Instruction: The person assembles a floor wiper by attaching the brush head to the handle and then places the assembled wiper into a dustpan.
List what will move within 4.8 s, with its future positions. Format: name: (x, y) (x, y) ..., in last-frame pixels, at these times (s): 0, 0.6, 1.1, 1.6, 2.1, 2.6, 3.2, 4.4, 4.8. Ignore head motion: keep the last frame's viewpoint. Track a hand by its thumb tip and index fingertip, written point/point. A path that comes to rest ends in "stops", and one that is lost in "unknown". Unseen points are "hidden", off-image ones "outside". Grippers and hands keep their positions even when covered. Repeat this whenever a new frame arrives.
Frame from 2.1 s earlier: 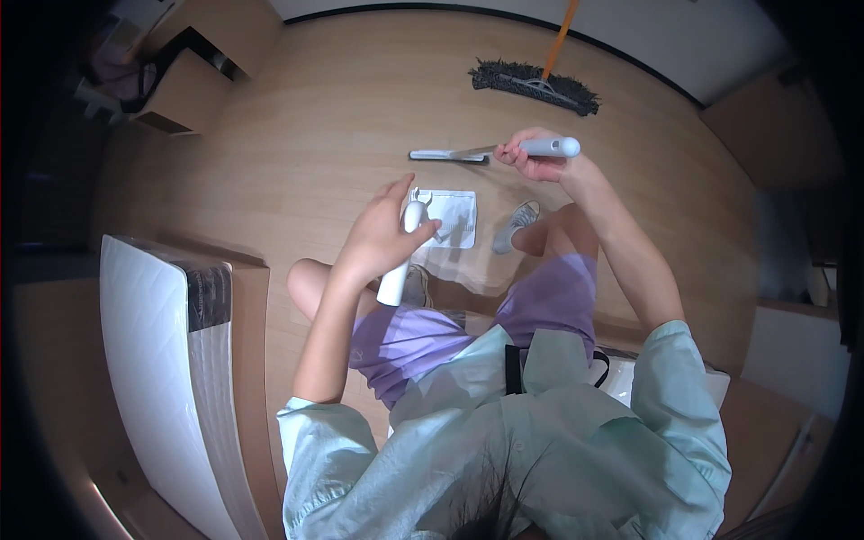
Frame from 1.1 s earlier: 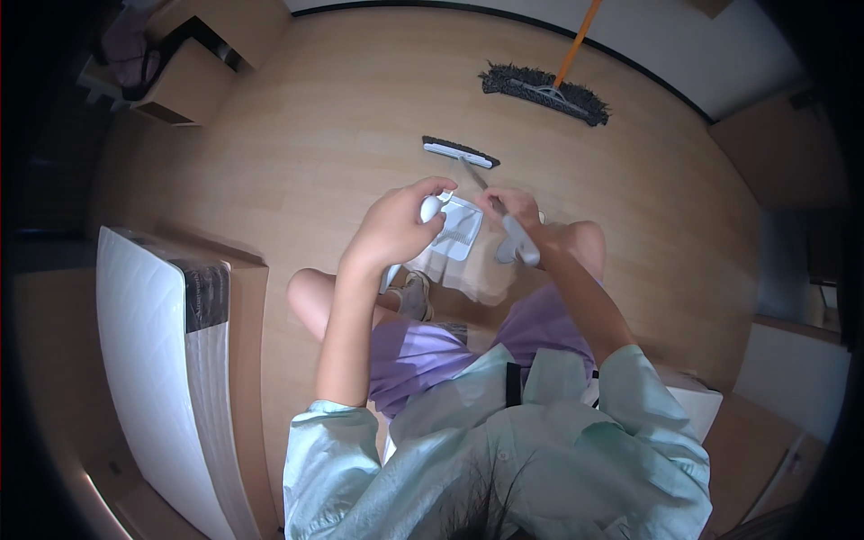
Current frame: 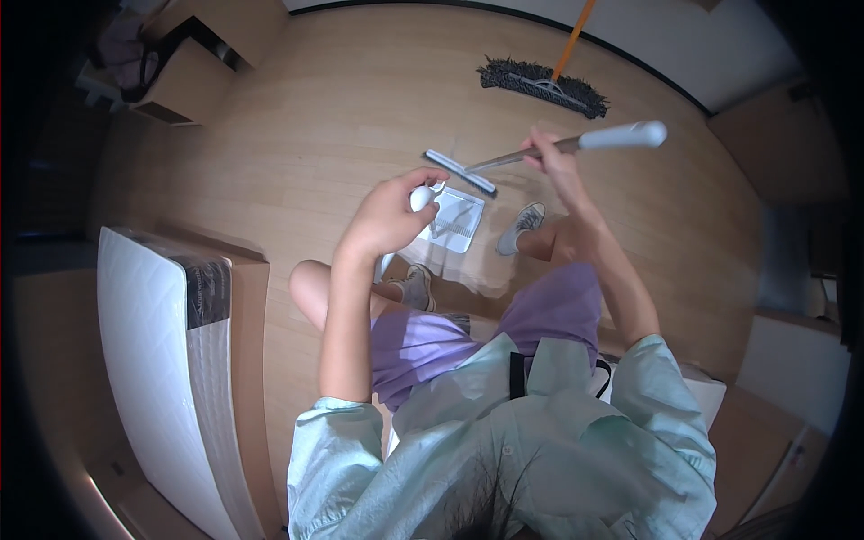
white broom with metal shaft: (502, 161) (497, 179) (468, 207) (488, 161) (487, 198) (492, 158) (498, 166) (487, 151) (481, 213)
left hand: (432, 208)/(441, 180) (451, 192)/(441, 175) (444, 182)/(430, 192) (438, 203)/(427, 202) (444, 207)/(436, 198) (440, 199)/(430, 192) (437, 199)/(430, 193) (441, 198)/(441, 194) (434, 198)/(437, 194)
right hand: (531, 133)/(525, 151) (518, 159)/(514, 173) (481, 208)/(480, 219) (513, 140)/(514, 156) (513, 196)/(514, 205) (511, 151)/(506, 165) (525, 149)/(519, 165) (493, 163)/(492, 169) (493, 218)/(490, 224)

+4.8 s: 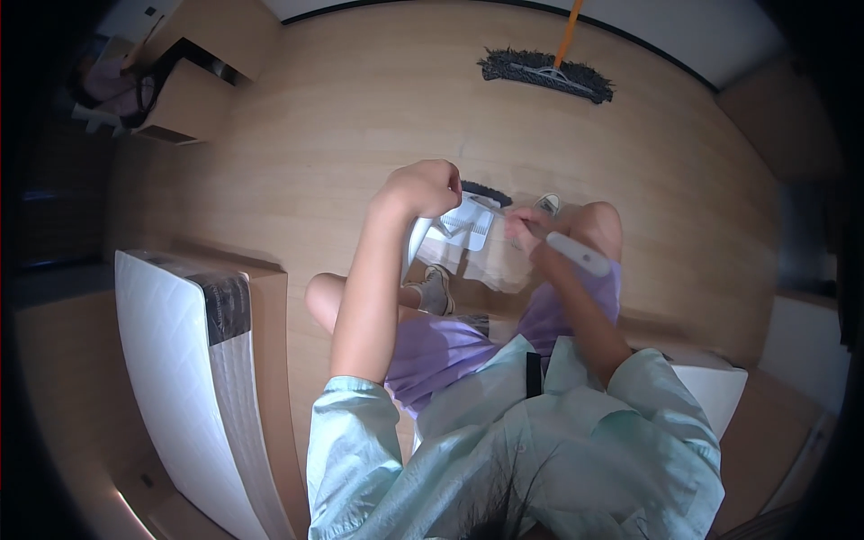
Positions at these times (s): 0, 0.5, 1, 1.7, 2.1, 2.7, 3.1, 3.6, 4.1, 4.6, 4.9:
white broom with metal shaft: (498, 211) (509, 176) (494, 198) (493, 240) (514, 225) (506, 199) (502, 227) (521, 183) (504, 197) (513, 218) (506, 231)
right hand: (511, 215)/(508, 221) (549, 118)/(538, 134) (500, 197)/(500, 214) (514, 241)/(517, 267) (551, 208)/(550, 230) (526, 168)/(520, 189) (520, 212)/(513, 229) (564, 165)/(568, 201) (524, 188)/(532, 203) (543, 199)/(547, 216) (532, 214)/(540, 231)

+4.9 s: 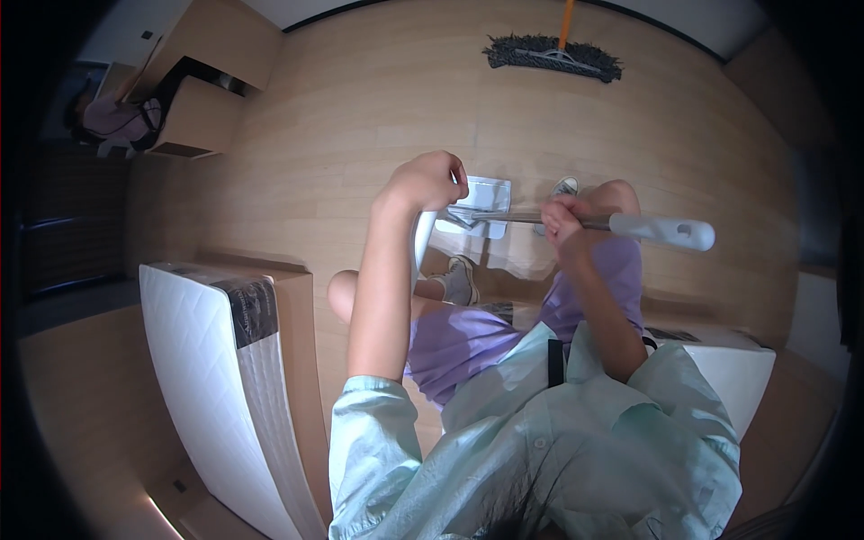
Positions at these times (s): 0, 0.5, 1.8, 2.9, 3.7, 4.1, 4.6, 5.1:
white broom with metal shaft: (520, 217) (506, 165) (534, 195) (527, 190) (510, 226) (516, 199) (506, 190) (508, 166)
right hand: (546, 198)/(555, 215) (517, 147)/(529, 172) (566, 180)/(575, 197) (562, 170)/(573, 186) (528, 229)/(533, 243) (540, 184)/(541, 211) (498, 208)/(520, 215) (517, 148)/(519, 158)

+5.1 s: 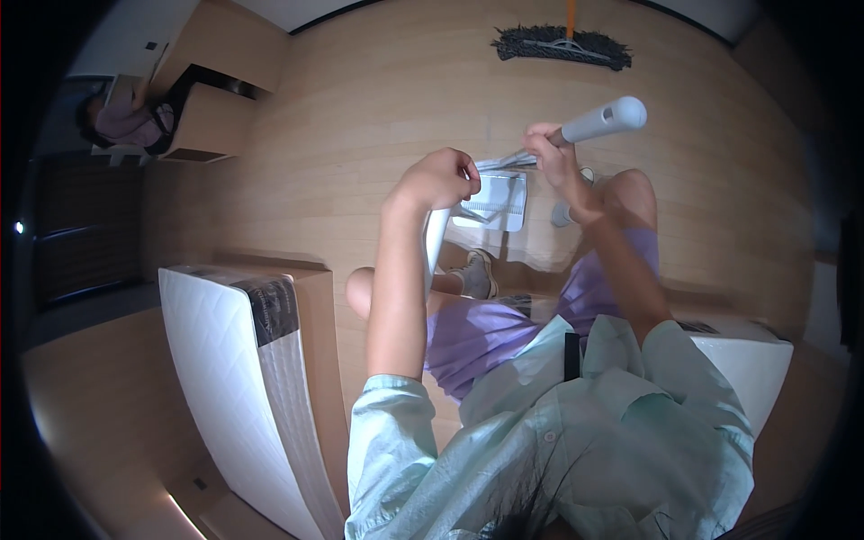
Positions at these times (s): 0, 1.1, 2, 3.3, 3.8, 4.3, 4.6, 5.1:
white broom with metal shaft: (517, 158) (514, 164) (544, 194) (518, 151) (532, 207) (556, 189) (540, 180) (544, 194)
left hand: (472, 186)/(472, 185) (471, 188)/(470, 188) (471, 183)/(470, 182) (470, 185)/(468, 184) (474, 183)/(471, 181) (476, 166)/(434, 168) (434, 237)/(414, 214) (421, 170)/(391, 167)
right hand: (525, 139)/(528, 149) (527, 182)/(521, 173) (593, 206)/(594, 213) (573, 210)/(553, 182) (552, 253)/(554, 244) (618, 243)/(605, 233) (556, 205)/(550, 209) (560, 222)/(563, 224)

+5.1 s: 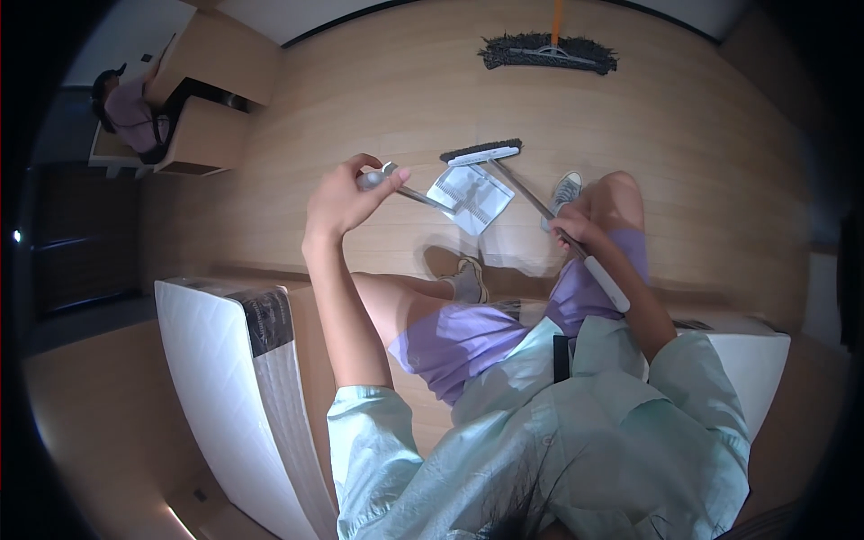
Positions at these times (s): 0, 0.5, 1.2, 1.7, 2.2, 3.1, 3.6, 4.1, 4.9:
white broom with metal shaft: (532, 198) (518, 192) (506, 223) (492, 212) (522, 170) (534, 176) (515, 217) (529, 190) (498, 238)
white long-handled dustpan: (470, 197) (462, 194) (456, 193) (454, 193) (450, 193) (457, 193) (455, 196) (462, 192) (454, 197)
left hand: (406, 177)/(378, 175) (402, 165)/(372, 177) (406, 172)/(371, 178) (405, 169)/(368, 175) (400, 175)/(371, 170) (387, 182)/(358, 178) (397, 173)/(364, 166) stops
right hand: (549, 225)/(551, 228) (561, 196)/(539, 197) (507, 245)/(504, 250) (529, 219)/(529, 218) (547, 173)/(549, 176) (555, 188)/(557, 195) (552, 224)/(556, 231) (530, 213)/(536, 219) (523, 250)/(520, 259)

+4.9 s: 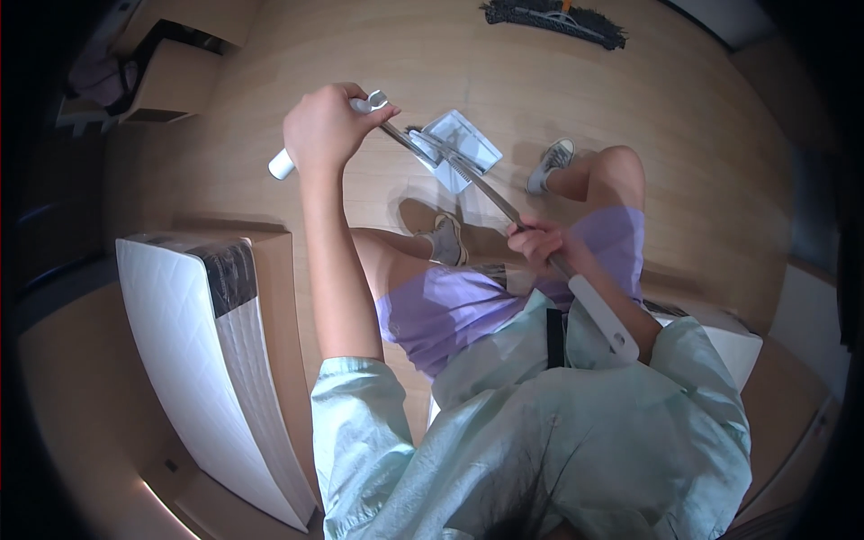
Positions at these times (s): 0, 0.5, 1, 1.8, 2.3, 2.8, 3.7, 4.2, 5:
white broom with metal shaft: (498, 201) (500, 179) (516, 184) (544, 156) (525, 184) (533, 197) (550, 204) (560, 218) (539, 209)
white long-handled dustpan: (456, 151) (453, 157) (450, 158) (449, 151) (446, 155) (446, 163) (480, 175) (475, 171) (475, 189)
left hand: (398, 113)/(358, 104) (396, 113)/(360, 105) (396, 114)/(359, 105) (395, 111)/(359, 105) (390, 109)/(356, 104) (392, 120)/(360, 103) (414, 129)/(383, 113) (408, 135)/(382, 116) (411, 165)/(379, 144)
right hand: (523, 217)/(520, 226) (516, 194)/(512, 188) (553, 199)/(558, 203) (553, 176)/(557, 182) (559, 205)/(571, 211) (569, 209)/(584, 220) (581, 221)/(591, 231) (584, 236)/(596, 247) (566, 216)/(574, 226)

